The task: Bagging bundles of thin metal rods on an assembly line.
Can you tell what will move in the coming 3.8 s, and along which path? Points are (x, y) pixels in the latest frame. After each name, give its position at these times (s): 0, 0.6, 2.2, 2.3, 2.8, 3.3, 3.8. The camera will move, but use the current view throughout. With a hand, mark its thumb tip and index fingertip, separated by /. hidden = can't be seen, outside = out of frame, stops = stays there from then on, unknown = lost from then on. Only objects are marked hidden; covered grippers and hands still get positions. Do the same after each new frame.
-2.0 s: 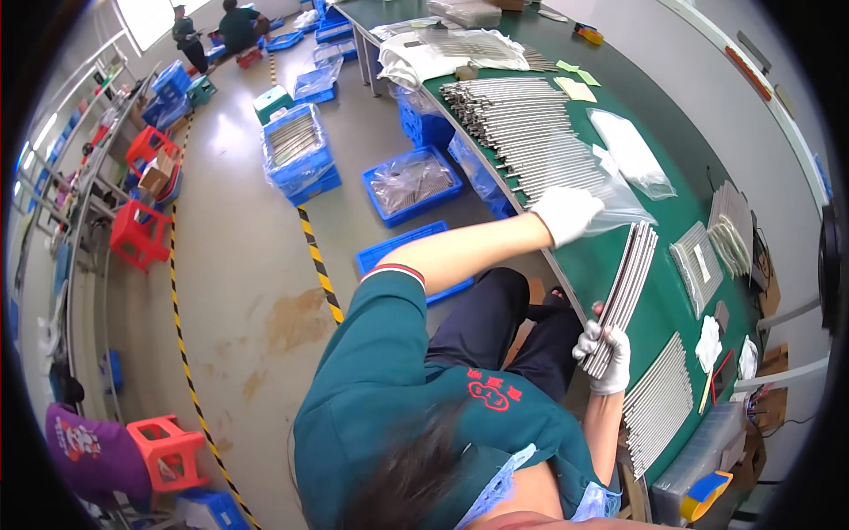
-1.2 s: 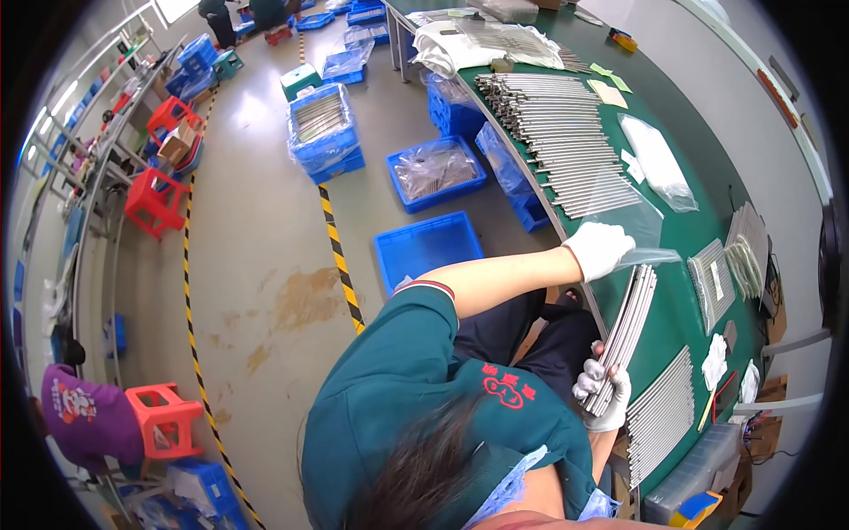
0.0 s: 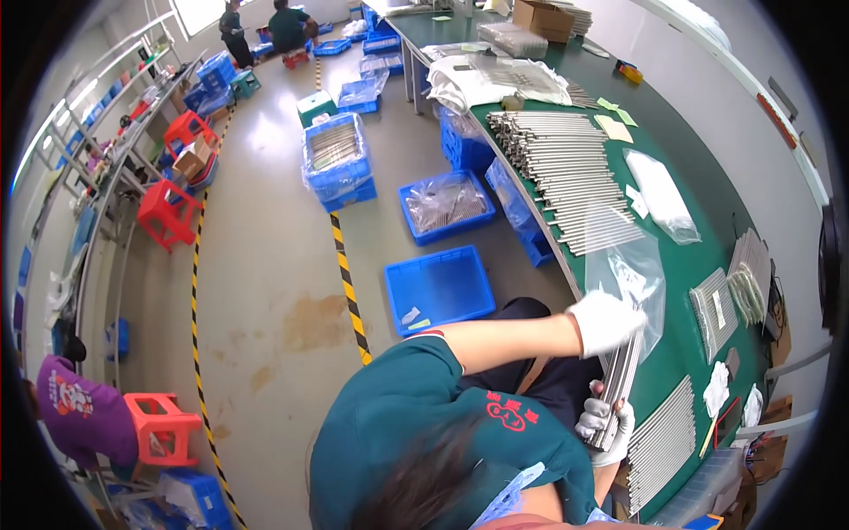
bundle of thin metal rods: (621, 368) (622, 367) (646, 370) (644, 369) (642, 353) (639, 327) (628, 321)
clear plastic bag: (624, 276) (634, 342) (642, 367) (640, 365) (642, 346) (637, 342) (636, 341)
left hand: (631, 333)/(631, 328) (624, 421)/(623, 416) (604, 394)/(595, 388) (597, 399)/(592, 400) (572, 378)/(576, 374) (577, 387)/(567, 393) (587, 371)/(588, 372)
right hand: (622, 403)/(602, 387) (628, 406)/(608, 394) (653, 385)/(635, 369) (653, 385)/(636, 370) (631, 364)/(623, 356) (628, 343)/(619, 342) (626, 348)/(653, 338)

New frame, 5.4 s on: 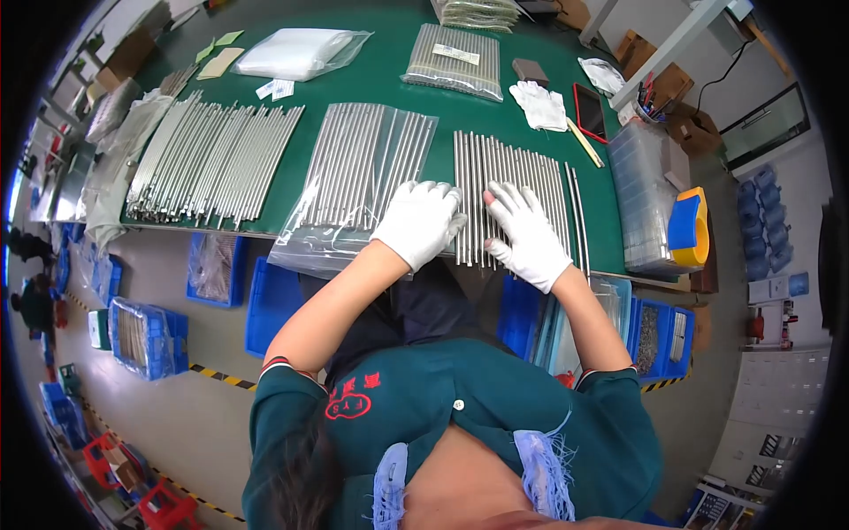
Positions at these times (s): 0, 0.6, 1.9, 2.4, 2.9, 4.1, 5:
left hand: (458, 218)/(455, 197) (469, 205)/(459, 200) (465, 201)/(456, 199) (427, 204)/(435, 192) (423, 196)/(431, 179) (419, 195)/(431, 176) (290, 256)/(307, 248)
right hand: (488, 243)/(493, 193) (540, 211)/(541, 175) unknown

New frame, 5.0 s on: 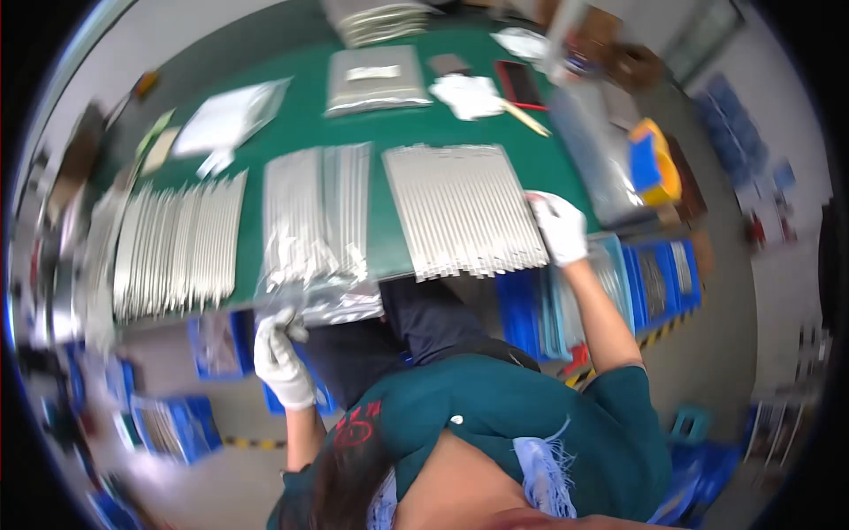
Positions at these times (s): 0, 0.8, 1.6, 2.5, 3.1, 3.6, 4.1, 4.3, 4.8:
left hand: (272, 323)/(287, 310) (340, 313)/(329, 297) (324, 257)/(316, 235) (115, 504)/(119, 507) (269, 246)/(259, 217) (295, 296)/(274, 271) unknown
right hand: (536, 198)/(532, 195) (383, 283)/(374, 319) (361, 279)/(365, 307) (369, 271)/(370, 296) (380, 277)/(378, 302) (381, 289)/(372, 316) (389, 282)/(380, 308) (388, 306)/(382, 325) (488, 188)/(473, 169)

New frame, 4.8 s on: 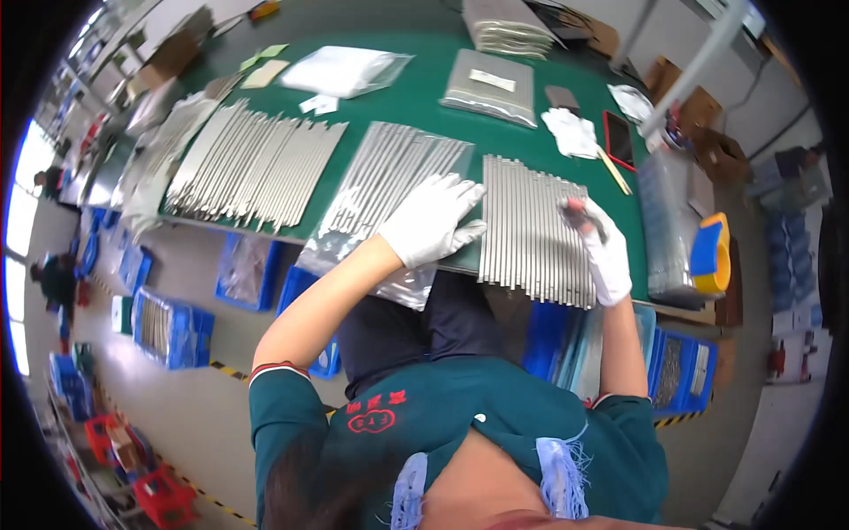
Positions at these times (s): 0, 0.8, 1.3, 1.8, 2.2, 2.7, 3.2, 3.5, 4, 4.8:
bundle of thin metal rods: (535, 229) (534, 250) (540, 251) (539, 251) (514, 282) (497, 147) (514, 176) (513, 178) (511, 177) (521, 233)
left hand: (480, 226)/(477, 186) (534, 186)/(525, 175) (483, 247)/(508, 217) (519, 276)/(553, 271) (517, 333)/(551, 311) (533, 150)/(521, 132) (554, 198)/(538, 143) (548, 194)/(534, 145) (523, 231)/(518, 187) (519, 256)/(508, 217)
right hand: (574, 225)/(566, 204) (541, 197)/(546, 182) (604, 280)/(603, 229) (566, 284)/(556, 251) (510, 306)/(505, 249) (461, 214)/(474, 162) (469, 228)/(470, 191) (470, 227)/(482, 172) (482, 162)/(502, 118) (511, 211)/(532, 179)

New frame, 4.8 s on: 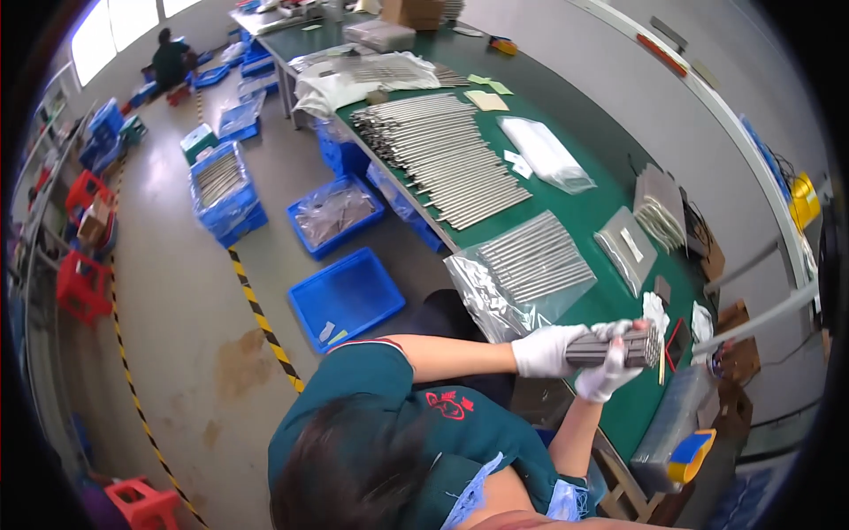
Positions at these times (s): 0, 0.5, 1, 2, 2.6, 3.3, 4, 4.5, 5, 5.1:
bundle of thin metal rods: (604, 350) (476, 372) (487, 375) (477, 368) stops
red air blow gun: (549, 511) (549, 511) (549, 511) (549, 511) (549, 511) (537, 527) outside (590, 445) (606, 418) (609, 416)
left hand: (579, 368)/(591, 337) (457, 365)/(459, 358) (459, 375)/(472, 368) (501, 390)/(502, 385) (488, 387)/(501, 373) stops
right hand: (612, 330)/(635, 319) (518, 366)/(510, 355) (524, 373)/(517, 368) (516, 394)/(520, 382) (507, 430)/(523, 429) (505, 518)/(504, 523) outside (524, 474)/(535, 460) (532, 439)/(523, 446) (532, 439)/(523, 447)

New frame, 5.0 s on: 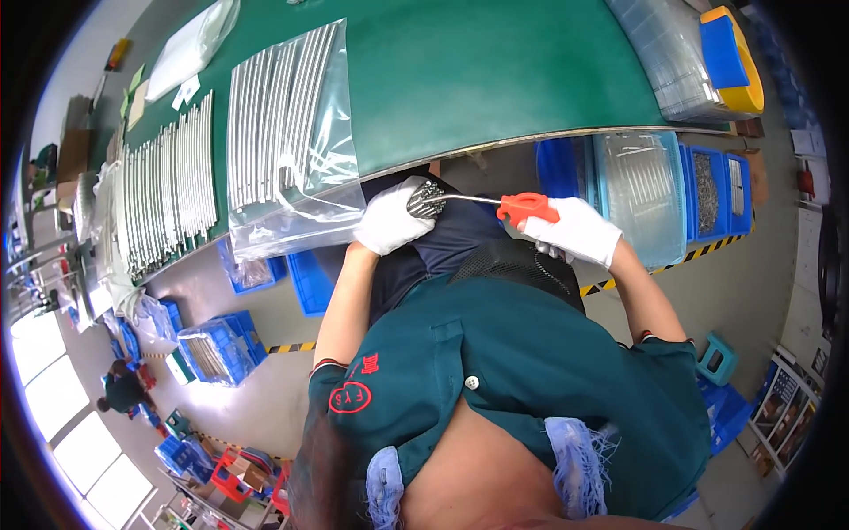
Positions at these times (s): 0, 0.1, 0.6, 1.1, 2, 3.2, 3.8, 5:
red air blow gun: (525, 208) (528, 195) (544, 205) (532, 197) (535, 205) (534, 206) (530, 201) (527, 190)
right hand: (522, 220)/(528, 224) (523, 219)/(530, 225) (540, 218)/(546, 218) (528, 217)/(540, 224) (532, 220)/(541, 229) (532, 222)/(540, 232) (524, 219)/(537, 228) (522, 211)/(535, 224)

